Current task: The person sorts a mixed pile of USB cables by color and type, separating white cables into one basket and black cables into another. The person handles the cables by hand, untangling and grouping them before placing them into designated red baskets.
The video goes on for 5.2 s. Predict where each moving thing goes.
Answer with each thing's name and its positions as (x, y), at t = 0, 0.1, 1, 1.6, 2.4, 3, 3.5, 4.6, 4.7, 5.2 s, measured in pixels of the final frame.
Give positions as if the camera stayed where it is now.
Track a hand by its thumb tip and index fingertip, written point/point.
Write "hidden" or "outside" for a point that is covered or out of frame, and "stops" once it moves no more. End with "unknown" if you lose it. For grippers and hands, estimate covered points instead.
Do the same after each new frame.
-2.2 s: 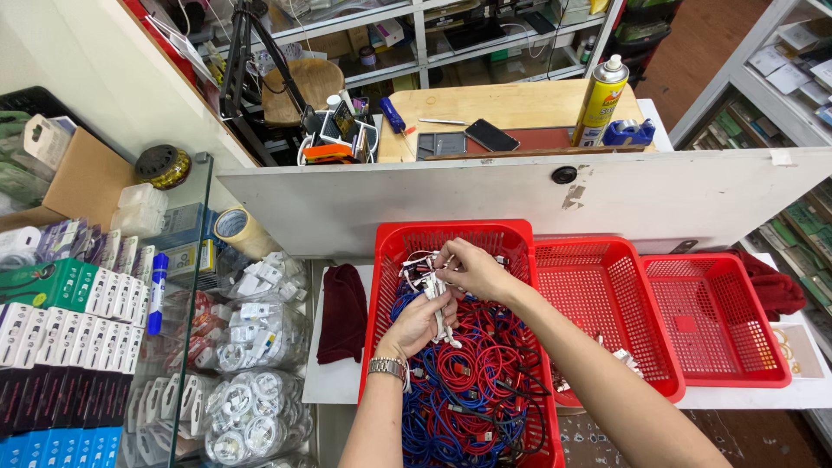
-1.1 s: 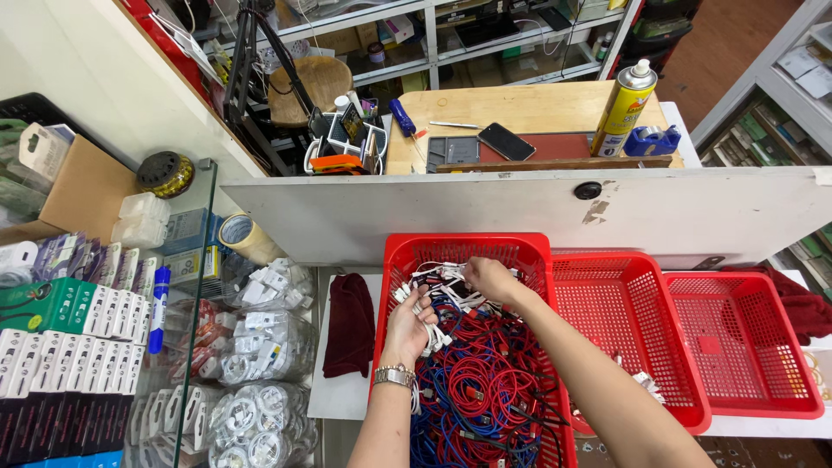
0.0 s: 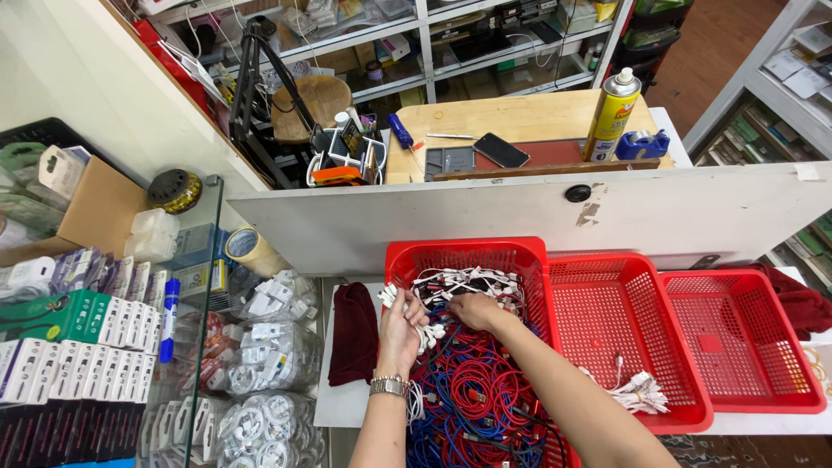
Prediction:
large bundle of white USB cables: (411, 317) (410, 319) (447, 304) (411, 305) (437, 312) (465, 316) (469, 323) (410, 323) (414, 323) (453, 325)
left hand: (399, 288)/(411, 298) (399, 294)/(410, 303) (445, 278)/(464, 281) (394, 278)/(413, 285) (423, 285)/(440, 289) (457, 281)/(477, 280) (469, 297)/(479, 300) (400, 297)/(415, 315) (399, 294)/(413, 309) (445, 291)/(454, 292)
right hand: (451, 305)/(452, 305) (448, 309)/(450, 308) (450, 295)/(455, 281) (482, 308)/(476, 302) (491, 286)/(495, 283) (482, 275)/(476, 277) (470, 317)/(470, 329) (485, 295)/(491, 299) (477, 285)/(483, 289) (477, 286)/(477, 290)

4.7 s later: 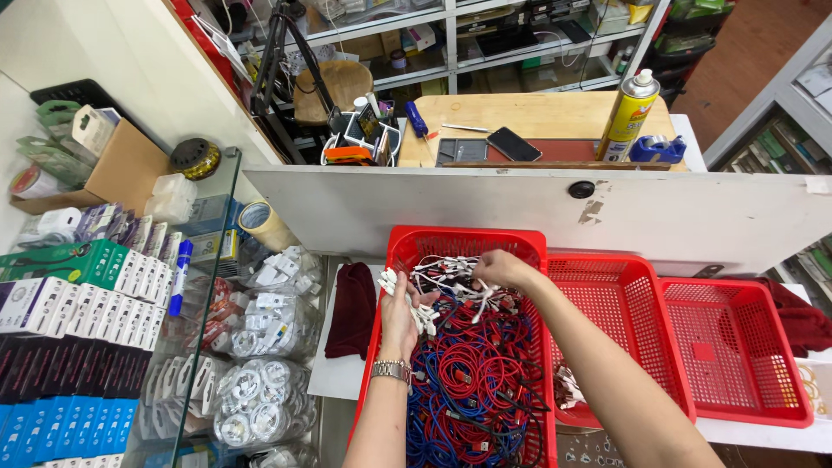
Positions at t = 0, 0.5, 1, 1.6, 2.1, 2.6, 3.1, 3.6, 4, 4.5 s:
large bundle of white USB cables: (411, 303) (448, 309) (443, 315) (435, 310) (474, 299) (472, 302) (481, 314) (481, 315) (462, 310) (420, 314)
left hand: (398, 274)/(411, 290) (442, 275)/(451, 277) (432, 284)/(444, 289) (426, 281)/(438, 283) (477, 265)/(482, 273) (464, 271)/(480, 267) (478, 281)/(494, 287) (486, 296)/(494, 298) (471, 286)/(475, 302) (409, 282)/(421, 296)
right hand: (475, 274)/(481, 278) (473, 270)/(472, 275) (479, 285)/(481, 291) (487, 296)/(486, 290) (494, 293)/(485, 277) (503, 263)/(499, 264) (486, 291)/(485, 276) (484, 300)/(487, 288) (466, 268)/(470, 262) (472, 297)/(475, 294)

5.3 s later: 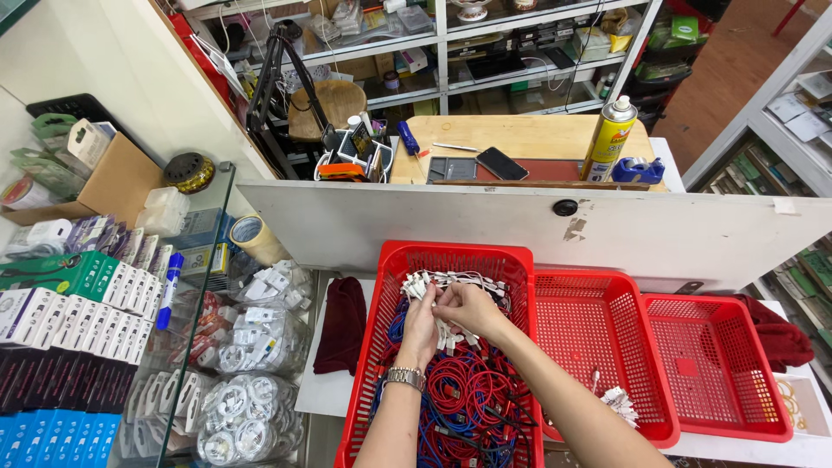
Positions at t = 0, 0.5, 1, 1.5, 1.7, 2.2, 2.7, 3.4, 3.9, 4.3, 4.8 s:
large bundle of white USB cables: (435, 309) (417, 316) (430, 320) (430, 316) (432, 317) (413, 318) (426, 320) (444, 327) (441, 316) (436, 321) (497, 346)
left hand: (429, 284)/(440, 292) (405, 288)/(416, 298) (412, 276)/(433, 290) (421, 282)/(437, 294) (422, 282)/(436, 296) (395, 290)/(406, 302) (410, 289)/(421, 299) (411, 280)/(437, 299) (426, 287)/(443, 293) (422, 290)/(435, 298) (518, 317)/(509, 335)
right hand: (436, 310)/(444, 310) (489, 292)/(483, 282) (450, 280)/(435, 257) (441, 333)/(422, 310) (441, 334)/(425, 311) (492, 291)/(487, 289) (490, 303)/(489, 305) (454, 283)/(440, 261) (469, 336)/(448, 317) (465, 343)/(453, 336) (483, 309)/(498, 302)

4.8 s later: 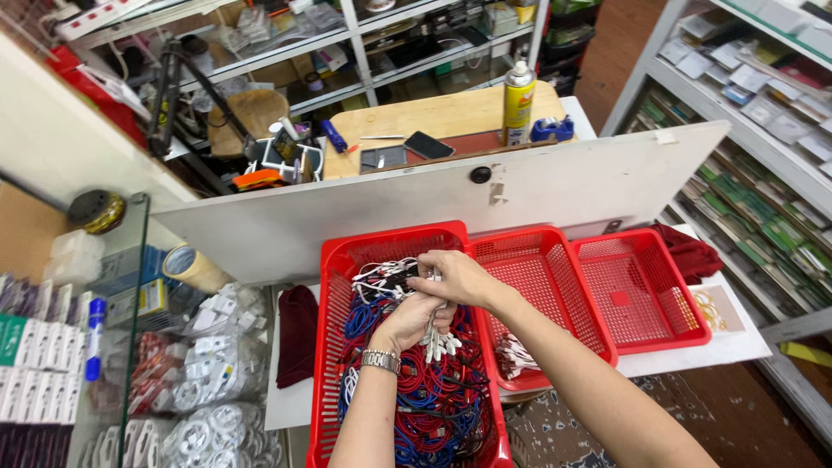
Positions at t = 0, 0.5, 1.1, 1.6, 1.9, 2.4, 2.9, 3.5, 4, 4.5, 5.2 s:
large bundle of white USB cables: (434, 319) (541, 315) (638, 312) (640, 309) (647, 307) (642, 307) (630, 313) (636, 310) (611, 285) (494, 292) (415, 321)
yellow rubber band: hidden hidden hidden hidden hidden hidden hidden (687, 313) (638, 270) (528, 240) (437, 292)
left hand: (450, 288)/(445, 306) (557, 295)/(558, 304) (652, 290)/(652, 303) (652, 288)/(653, 299) (662, 289)/(664, 301) (658, 288)/(658, 297) (644, 296)/(644, 303) (650, 292)/(651, 301) (629, 266)/(629, 274) (501, 271)/(507, 282) (415, 298)/(423, 310)
right hand: (412, 286)/(428, 278) (540, 269)/(552, 276) (697, 325)/(681, 315) (684, 320)/(684, 320) (688, 311)/(684, 304) (688, 318)/(687, 310) (686, 326)/(686, 323) (692, 317)/(691, 317) (642, 273)/(636, 278) (531, 253)/(519, 232) (448, 297)/(463, 297)

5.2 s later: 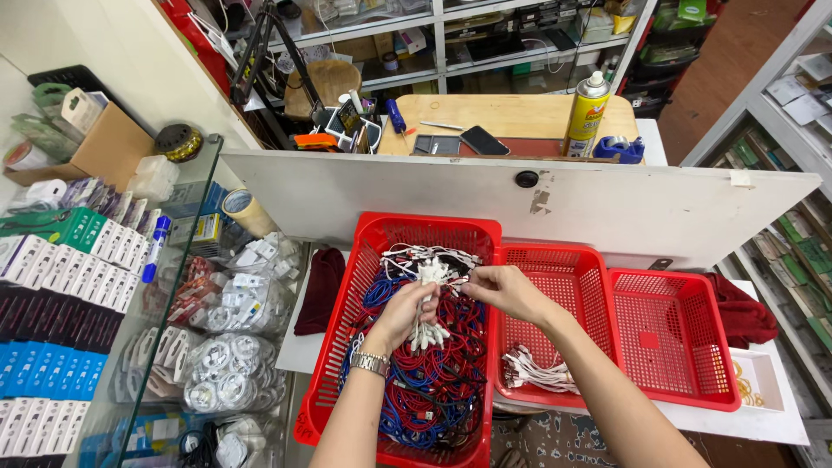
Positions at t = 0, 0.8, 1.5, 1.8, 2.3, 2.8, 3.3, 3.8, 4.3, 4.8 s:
large bundle of white USB cables: (428, 304) (454, 291) (541, 312) (554, 309) (554, 299) (557, 341) (550, 367) (552, 370) (520, 347) (520, 347)
left hand: (433, 283)/(437, 295) (462, 302)/(463, 313) (540, 293)/(549, 288) (534, 293)/(546, 285) (553, 335)/(534, 300) (531, 348)/(551, 327) (518, 369)/(524, 365) (525, 373)/(523, 375) (528, 319)/(523, 311) (402, 277)/(405, 275)
right hand: (464, 288)/(479, 293) (458, 286)/(447, 267) (539, 327)/(537, 308) (547, 331)/(544, 317) (548, 303)/(536, 299) (577, 349)/(571, 331) (575, 379)/(567, 372) (577, 380)/(577, 379) (533, 312)/(531, 306) (448, 274)/(443, 271)

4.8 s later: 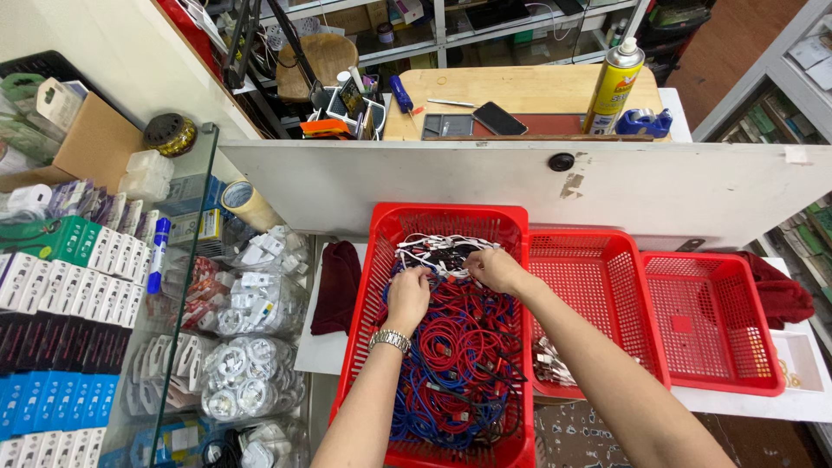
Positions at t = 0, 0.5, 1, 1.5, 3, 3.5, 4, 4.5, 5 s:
small bundle of white USB cables: (458, 269) (455, 258) (443, 250) (459, 245) (415, 251) (406, 284) (424, 269) (402, 273) (402, 280)
left hand: (425, 274)/(428, 272) (420, 270)/(421, 270) (423, 237)/(434, 233) (465, 263)/(466, 258) (387, 221)/(404, 231) (398, 252)/(406, 258) (413, 242)/(427, 245) (386, 245)/(401, 254) (389, 258)/(402, 265)
right hand: (472, 268)/(467, 264) (461, 266)/(463, 258) (448, 262)/(445, 258) (470, 240)/(464, 243) (445, 250)/(436, 258) (442, 247)/(441, 251) (433, 269)/(427, 280) (475, 249)/(477, 241) (448, 263)/(453, 250)

